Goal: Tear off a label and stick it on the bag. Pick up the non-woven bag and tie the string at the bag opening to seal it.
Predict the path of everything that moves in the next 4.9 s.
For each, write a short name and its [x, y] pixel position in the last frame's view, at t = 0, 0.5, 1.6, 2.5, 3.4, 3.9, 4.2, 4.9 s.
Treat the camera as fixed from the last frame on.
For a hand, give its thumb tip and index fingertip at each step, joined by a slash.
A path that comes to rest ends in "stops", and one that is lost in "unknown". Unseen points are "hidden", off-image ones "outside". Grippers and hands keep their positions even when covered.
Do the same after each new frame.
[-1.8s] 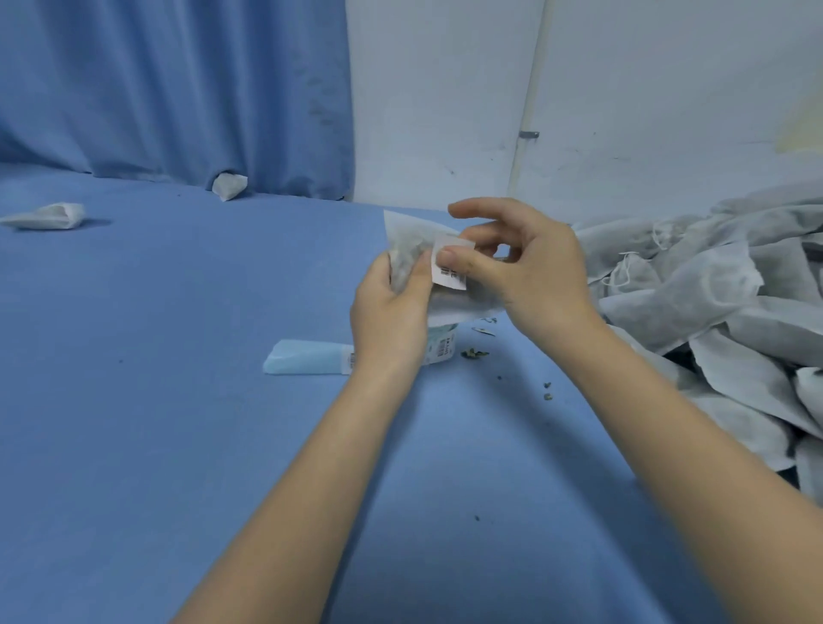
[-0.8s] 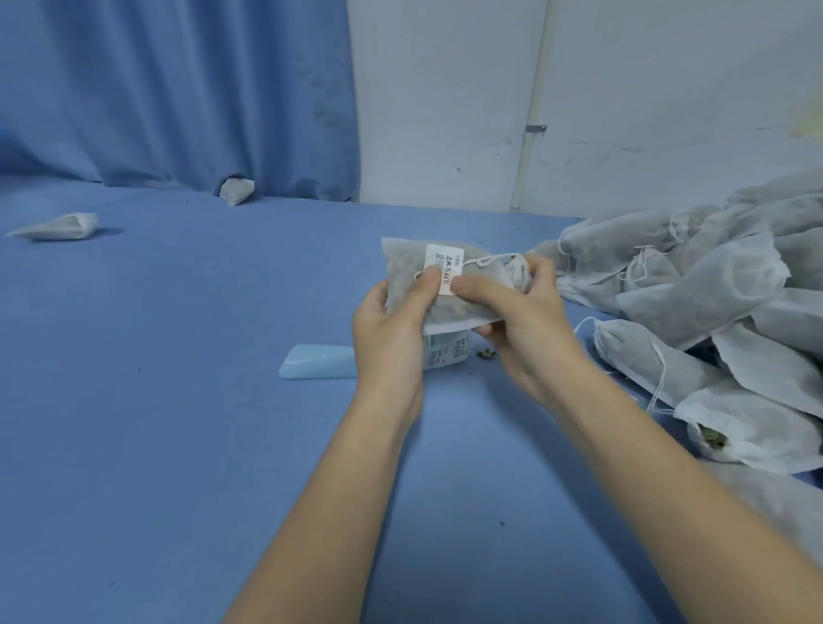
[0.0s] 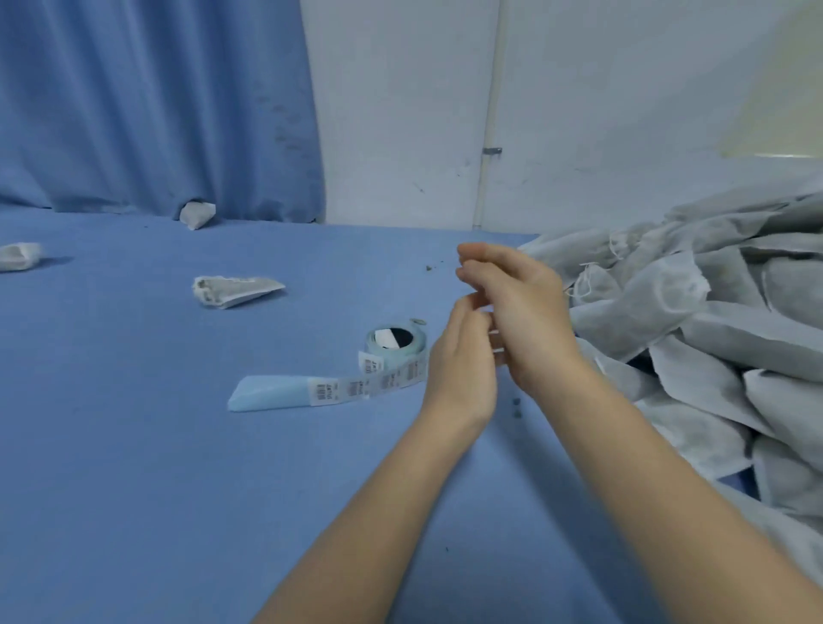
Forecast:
white non-woven drawstring bag: [620, 376] [568, 359] [573, 345] [504, 350] [495, 389] [411, 415] [418, 425] [421, 435]
left hand: [497, 309]/[513, 311] [527, 332]/[530, 353] [567, 361]/[577, 267] [533, 328]/[534, 327] [486, 314]/[507, 336] [505, 337]/[506, 349] [500, 331]/[511, 359] [516, 333]/[517, 337]
right hand: [462, 268]/[453, 251] [563, 333]/[563, 330] [568, 330]/[548, 299] [577, 340]/[545, 307] [508, 345]/[529, 343] [529, 331]/[525, 356] [521, 350]/[519, 353] [535, 336]/[533, 339]

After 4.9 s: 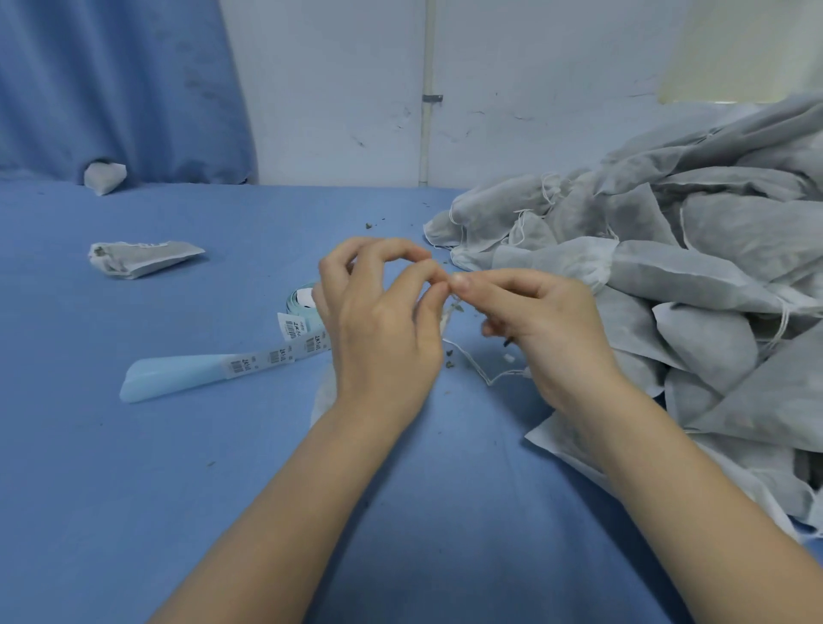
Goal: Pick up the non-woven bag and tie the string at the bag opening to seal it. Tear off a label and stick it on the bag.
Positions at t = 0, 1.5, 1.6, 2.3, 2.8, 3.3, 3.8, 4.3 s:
white non-woven drawstring bag: [327, 390] [425, 314] [385, 309] [172, 280] [179, 277] [157, 259] [254, 261] [258, 272]
roll of labels on light blue backing: [302, 322] [302, 322] [302, 322] [223, 358] [218, 361] [315, 322] stops
white barcode label: [239, 365] [239, 365] [239, 365] [237, 355] [245, 356] [269, 358] [309, 256] [319, 266]
left hand: [434, 278]/[438, 282] [408, 288]/[432, 306] [370, 278]/[392, 306] [166, 267]/[146, 287] [177, 268]/[162, 279] [138, 246]/[123, 266] [285, 234]/[299, 260] [334, 294]/[318, 265]
right hand: [453, 279]/[451, 283] [441, 293]/[447, 294] [405, 285]/[407, 287] [236, 355]/[203, 353] [239, 358]/[238, 362] [275, 344]/[262, 347] [301, 239]/[308, 175] [306, 234]/[321, 212]

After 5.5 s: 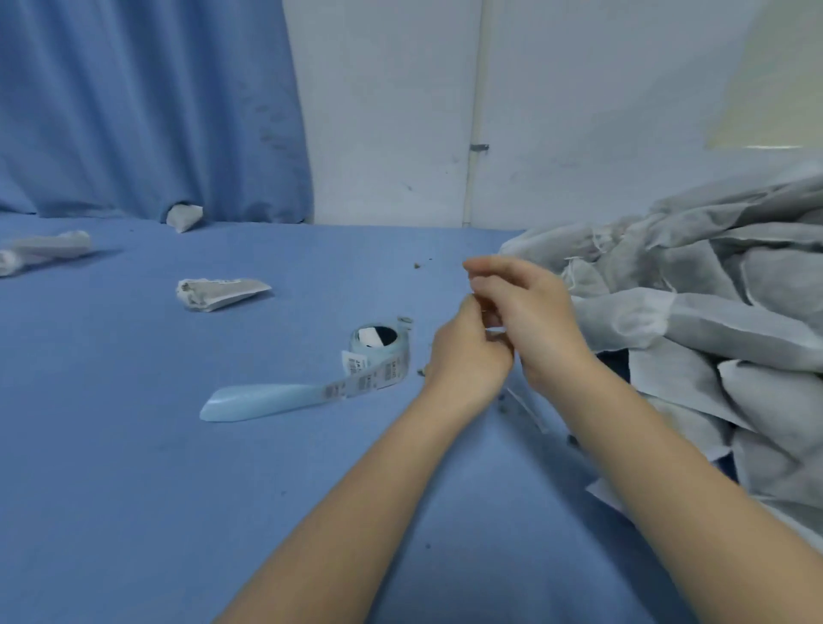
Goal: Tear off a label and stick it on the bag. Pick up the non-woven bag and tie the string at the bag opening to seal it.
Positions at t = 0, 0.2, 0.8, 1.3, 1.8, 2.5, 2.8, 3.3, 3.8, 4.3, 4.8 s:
white non-woven drawstring bag: [620, 318] [570, 320] [550, 319] [492, 373] [460, 384] [463, 401] [463, 406] [354, 406] [378, 429] [475, 391] [474, 448]
left hand: [497, 328]/[502, 303] [587, 332]/[585, 304] [572, 329]/[554, 321] [538, 387]/[510, 318] [510, 324]/[514, 337] [486, 329]/[501, 337] [474, 330]/[499, 345] [469, 338]/[469, 352] [478, 350]/[496, 370] [478, 323]/[479, 333] [484, 324]/[499, 332]
right hand: [474, 283]/[462, 266] [576, 286]/[566, 274] [604, 265]/[582, 298] [491, 336]/[502, 368] [560, 304]/[567, 325] [503, 348]/[463, 301] [488, 345]/[501, 334] [499, 324]/[497, 355] [495, 343]/[495, 352] [502, 333]/[499, 349] [489, 330]/[501, 347]

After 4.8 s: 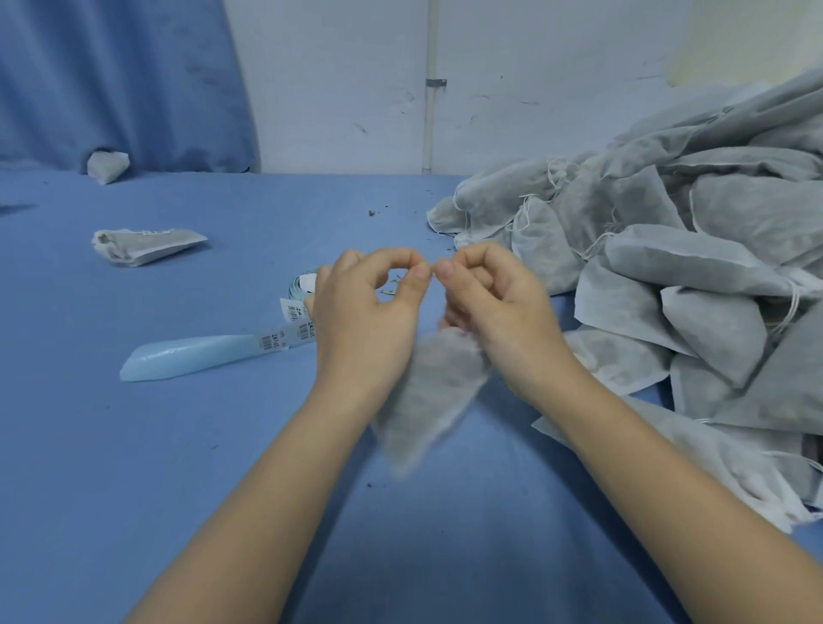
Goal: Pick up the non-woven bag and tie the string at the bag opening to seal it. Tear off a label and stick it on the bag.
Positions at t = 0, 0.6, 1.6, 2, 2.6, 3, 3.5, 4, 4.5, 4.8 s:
white non-woven drawstring bag: [431, 392] [458, 334] [147, 258] [155, 246] [177, 247] [164, 226] [154, 276] [206, 274] [261, 269] [177, 199]
roll of labels on light blue backing: [298, 309] [298, 309] [298, 309] [251, 338] [240, 335] [318, 306] stops
white barcode label: [271, 341] [271, 341] [271, 341] [267, 338] [276, 339] [287, 332] [320, 282] [347, 261] [340, 259] [246, 197]
left hand: [427, 256]/[439, 261] [458, 286]/[479, 307] [157, 243]/[162, 247] [189, 247]/[170, 229] [209, 251]/[180, 230] [197, 228]/[172, 205] [303, 245]/[314, 256] [356, 278]/[353, 254] [318, 232]/[333, 260] [265, 207]/[283, 248]
right hand: [432, 262]/[445, 280] [504, 218]/[505, 222] [292, 294]/[291, 268] [261, 333]/[243, 329] [277, 335]/[277, 339] [309, 327]/[303, 332] [318, 256]/[295, 258] [321, 238]/[341, 212] [330, 289]/[378, 227] [258, 215]/[295, 205]

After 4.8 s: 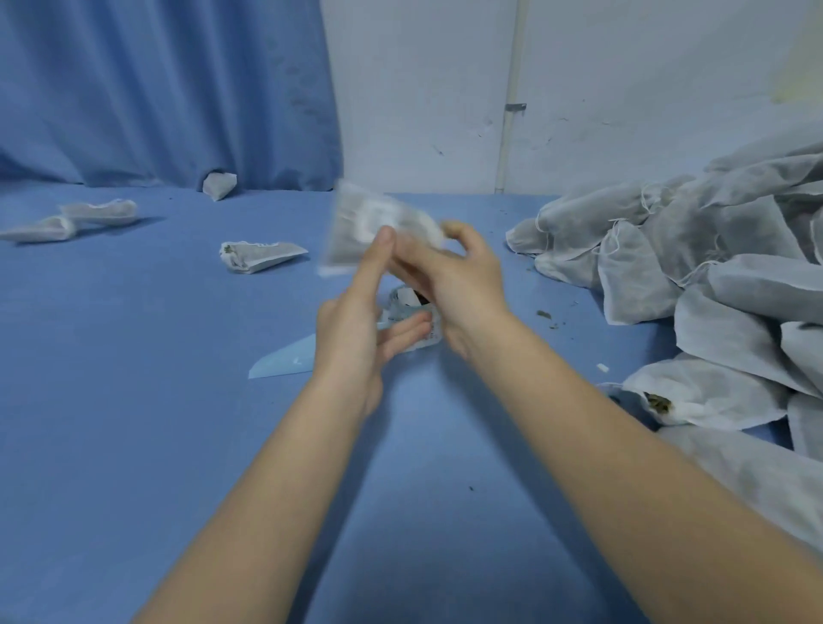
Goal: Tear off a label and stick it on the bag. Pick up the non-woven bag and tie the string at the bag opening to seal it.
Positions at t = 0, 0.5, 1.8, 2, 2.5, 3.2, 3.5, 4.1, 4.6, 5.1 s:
white non-woven drawstring bag: [377, 232] [215, 239] stops
white non-woven drawstring bag: [730, 337] [730, 337] [492, 333] [491, 361] [519, 365] [505, 384] [499, 384] [496, 382] [409, 362] [429, 380]
left hand: [399, 232]/[408, 267] [508, 224]/[502, 257] [449, 308]/[484, 309] [443, 319]/[462, 320] [662, 339]/[585, 249] [559, 302]/[565, 300] [549, 297]/[556, 311] [515, 293]/[537, 303] [536, 310]/[535, 322] [534, 314]/[541, 324]
right hand: [385, 237]/[412, 228] [471, 234]/[464, 216] [596, 257]/[590, 327] [564, 293]/[628, 334] [609, 256]/[629, 325] [611, 304]/[596, 290] [560, 320]/[527, 278] [534, 303]/[552, 306] [552, 305]/[549, 333] [556, 320]/[553, 326]

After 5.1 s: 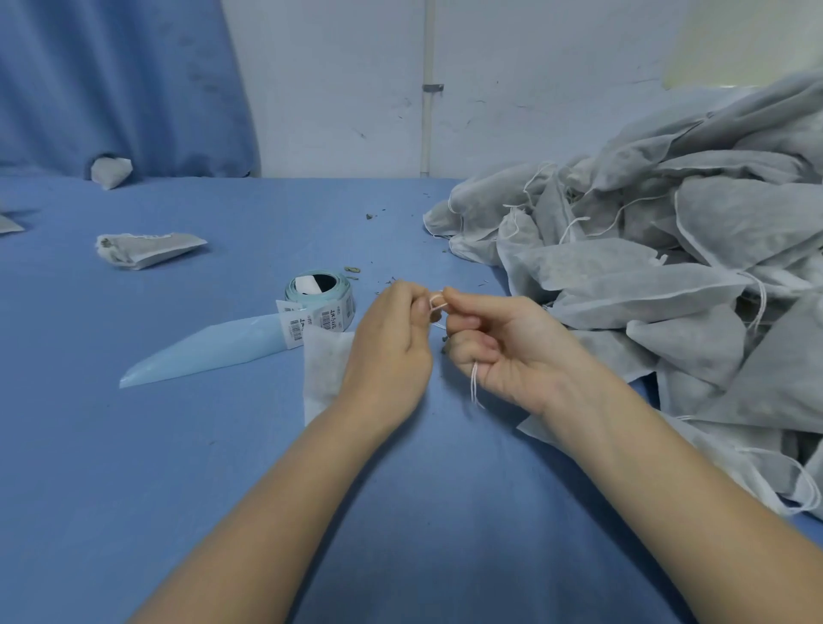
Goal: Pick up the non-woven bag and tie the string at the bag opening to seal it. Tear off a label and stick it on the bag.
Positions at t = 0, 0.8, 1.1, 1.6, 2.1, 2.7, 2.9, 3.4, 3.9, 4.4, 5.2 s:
white non-woven drawstring bag: [328, 371] [320, 370] [424, 401] [447, 375] [425, 337] [286, 279] [210, 265] [238, 268] [241, 271] [227, 263] [290, 252]
roll of labels on light blue backing: [315, 306] [315, 306] [315, 306] [315, 306] [315, 306] [315, 306] [283, 314] [268, 334] [270, 320] [309, 307] [294, 321]
white barcode label: [296, 328] [296, 328] [296, 328] [296, 328] [296, 328] [296, 328] [296, 328] [297, 331] [290, 335] [302, 358] [279, 265]
left hand: [422, 294]/[432, 304] [434, 273]/[444, 275] [416, 272]/[427, 283] [402, 256]/[400, 258] [408, 280]/[433, 303] [282, 272]/[292, 262] [185, 264]/[184, 250] [207, 267]/[180, 239] [207, 271]/[186, 249] [193, 268]/[174, 251] [294, 241]/[292, 255]
right hand: [441, 298]/[437, 305] [434, 274]/[427, 288] [427, 266]/[440, 289] [446, 260]/[451, 265] [421, 304]/[429, 306] [354, 247]/[348, 224] [312, 318]/[288, 302] [288, 325]/[266, 316] [288, 315]/[289, 329] [311, 342]/[322, 352] [283, 250]/[276, 237]

